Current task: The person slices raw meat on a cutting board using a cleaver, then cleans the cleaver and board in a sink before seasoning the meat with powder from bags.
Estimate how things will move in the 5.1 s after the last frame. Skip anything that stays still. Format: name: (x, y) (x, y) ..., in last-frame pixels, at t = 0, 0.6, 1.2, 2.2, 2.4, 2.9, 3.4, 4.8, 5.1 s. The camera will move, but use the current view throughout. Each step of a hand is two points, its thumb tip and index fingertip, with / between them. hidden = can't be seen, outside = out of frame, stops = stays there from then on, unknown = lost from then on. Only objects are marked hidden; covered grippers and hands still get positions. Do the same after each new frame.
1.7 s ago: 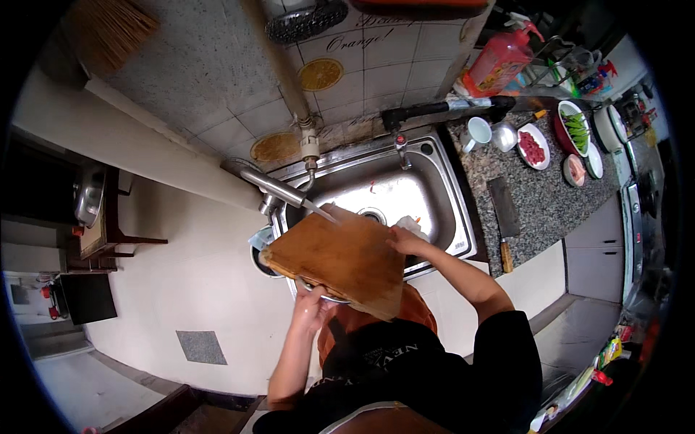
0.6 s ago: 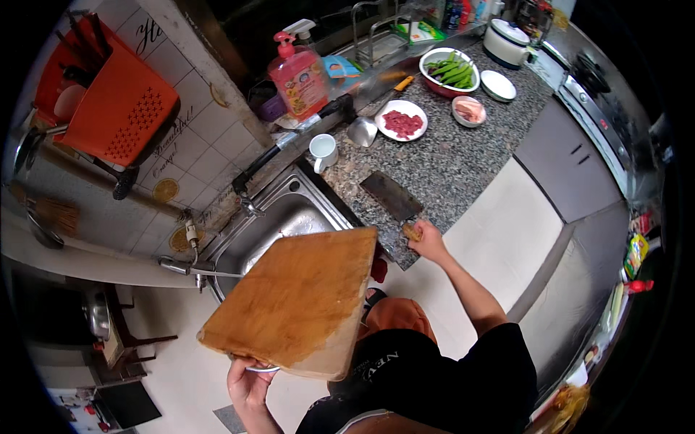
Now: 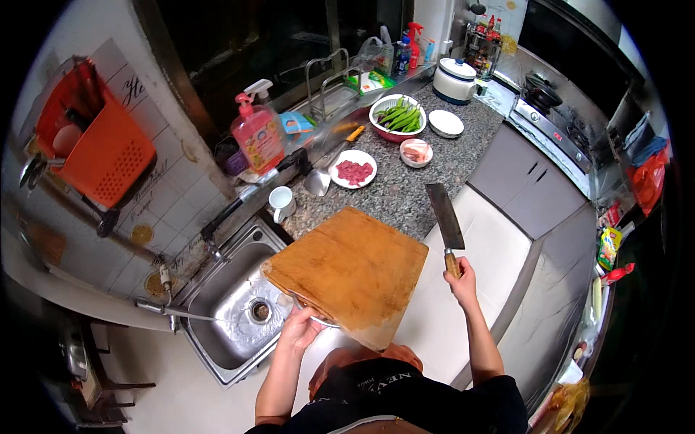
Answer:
wooden cutting board: (350, 273) (368, 250) (371, 244) stops
cleaver with wooden handle: (446, 224) (374, 247) (355, 244) stops
white plate of sliced red meat: (353, 169) (353, 169) (353, 169) (353, 169) (353, 169) (353, 169) (350, 170) (482, 147) (482, 134)
left hand: (316, 311)/(318, 294) (320, 280)/(314, 277) (201, 338)/(203, 338) (242, 317)/(246, 318) (283, 309)/(287, 310) (349, 259)/(354, 261) (335, 191)/(336, 195) (471, 169)/(463, 167) (473, 151)/(465, 149)
right hand: (446, 272)/(452, 268) (398, 286)/(399, 278) (379, 283)/(384, 272) (368, 303)/(381, 306) (376, 309)/(385, 309) (464, 320)/(462, 321) (481, 304)/(480, 301) (500, 174)/(498, 175) (502, 111)/(501, 113)

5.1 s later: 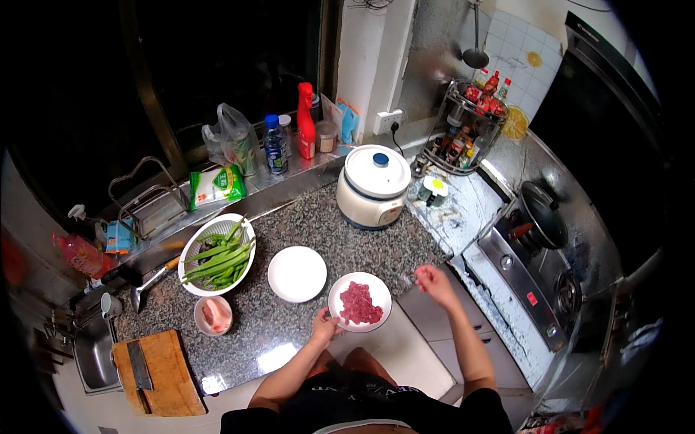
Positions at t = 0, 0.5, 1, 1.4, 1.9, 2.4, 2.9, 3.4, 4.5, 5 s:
white plate of sliced red meat: (359, 302) (360, 277) stops
white and orange powder bag: (331, 113) (331, 113) (342, 106) (363, 113) (342, 244) (341, 267) (356, 255) (352, 262) (310, 195) (344, 115)
left hand: (338, 319)/(332, 309) (349, 304)/(338, 299) (351, 303)/(344, 302) (336, 247)/(328, 237) (324, 276)/(321, 267) (317, 286)/(315, 286) (333, 270)/(332, 265) (331, 274)/(330, 266) (316, 326)/(312, 325) (318, 341)/(315, 340)
right hand: (416, 273)/(414, 275) (351, 136)/(352, 136) (344, 94)/(343, 95) (378, 96)/(377, 103) (392, 231)/(387, 225) (377, 261)/(376, 261) (381, 256)/(380, 245) (377, 257)/(374, 257) (300, 181)/(297, 180) (338, 85)/(335, 85)

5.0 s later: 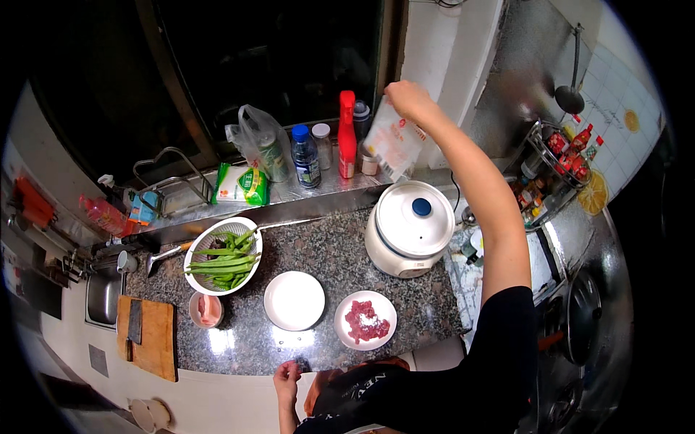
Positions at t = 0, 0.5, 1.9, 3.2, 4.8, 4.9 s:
blue and orange salt bag: (403, 149) (403, 149) (403, 149) (403, 149) (411, 144) (421, 139)
white jar lid with green spot: (478, 242) (478, 242) (478, 242) (408, 318) stops
left hand: (295, 366)/(294, 363) (309, 371)/(307, 369) (365, 329)/(366, 326) (383, 312)/(387, 312) (328, 353)/(331, 350) (326, 350)/(329, 346)
right hand: (392, 101)/(389, 99) (400, 104)/(400, 104) (465, 265)/(466, 267) (446, 312)/(444, 309) (429, 134)/(430, 134) (438, 125)/(439, 125)

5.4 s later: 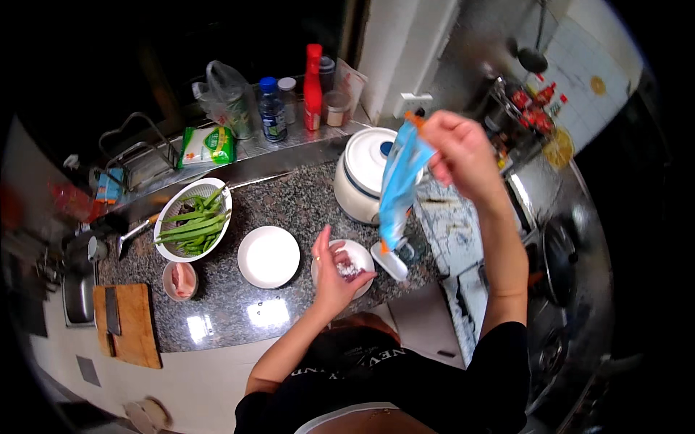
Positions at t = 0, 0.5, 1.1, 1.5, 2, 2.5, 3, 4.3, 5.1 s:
blue and orange salt bag: (402, 182) (304, 249) (270, 266) (300, 274) (303, 284) (320, 295) (312, 319) (295, 352) (334, 275)
left hand: (372, 274)/(329, 230) (318, 299)/(313, 268) (278, 306)/(291, 283) (300, 304)/(310, 281) (294, 285)/(289, 277) (313, 293)/(302, 295) (318, 317)/(309, 313) (287, 362)/(272, 357) (342, 280)/(329, 238)
right hand: (425, 131)/(426, 143) (374, 197)/(365, 180) (315, 260)/(315, 254) (347, 275)/(348, 267) (317, 280)/(315, 269) (351, 268)/(351, 264) (346, 317)/(352, 309) (391, 330)/(398, 324) (367, 261)/(367, 252)

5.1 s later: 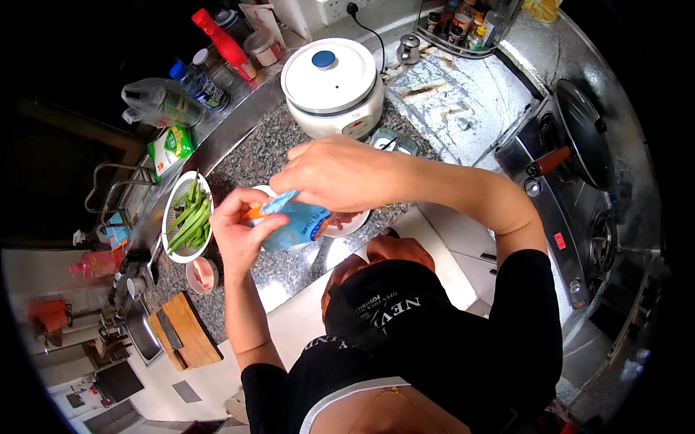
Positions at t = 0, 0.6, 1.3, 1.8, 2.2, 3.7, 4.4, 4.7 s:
blue and orange salt bag: (291, 224) (331, 124) (371, 133) (379, 137) (377, 141) (386, 140) stops
left hand: (287, 231)/(264, 189) (339, 158)/(338, 141) (357, 158)/(354, 147) (365, 158)/(363, 141) (360, 159)/(359, 145) (386, 154)/(361, 152) (387, 154)/(363, 153) (390, 153)/(367, 153)
right hand: (300, 201)/(296, 191) (370, 102)/(365, 95) (407, 132)/(404, 128) (411, 143)/(412, 139) (406, 150)/(406, 144) (409, 141)/(407, 138) (402, 141)/(398, 137) (404, 141)/(399, 134)

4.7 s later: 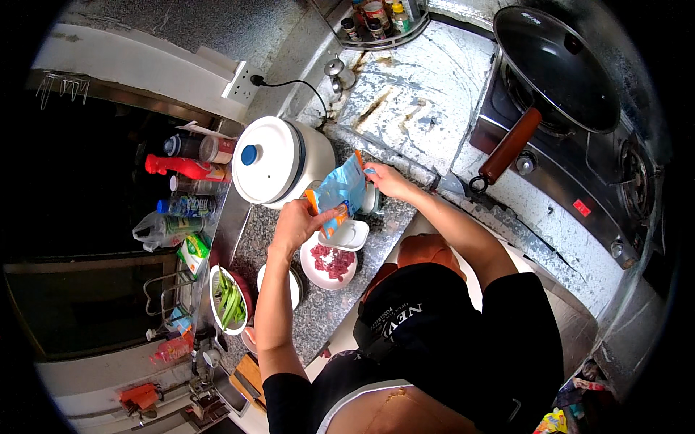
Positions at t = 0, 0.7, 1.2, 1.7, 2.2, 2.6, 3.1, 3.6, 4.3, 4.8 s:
blue and orange salt bag: (339, 194) (338, 192) (335, 192) (317, 195) (317, 194) (317, 194) (317, 191) (317, 193) (323, 197) (300, 211)
left hand: (337, 214)/(321, 218) (335, 209)/(324, 210) (327, 210)/(317, 213) (309, 215)/(306, 219) (304, 209)/(302, 205) (318, 220)/(305, 205) (315, 221)/(306, 210) (319, 222)/(310, 214) (327, 224)/(318, 218) (308, 236)/(310, 230)
right hand: (367, 176)/(362, 170) (368, 177)/(363, 171) (365, 176)/(363, 174) (345, 175)/(343, 174) (344, 176)/(341, 173) (337, 168)/(333, 168) (340, 164)/(335, 165) (339, 165)/(333, 164) (342, 167)/(336, 165) (324, 160)/(315, 161)

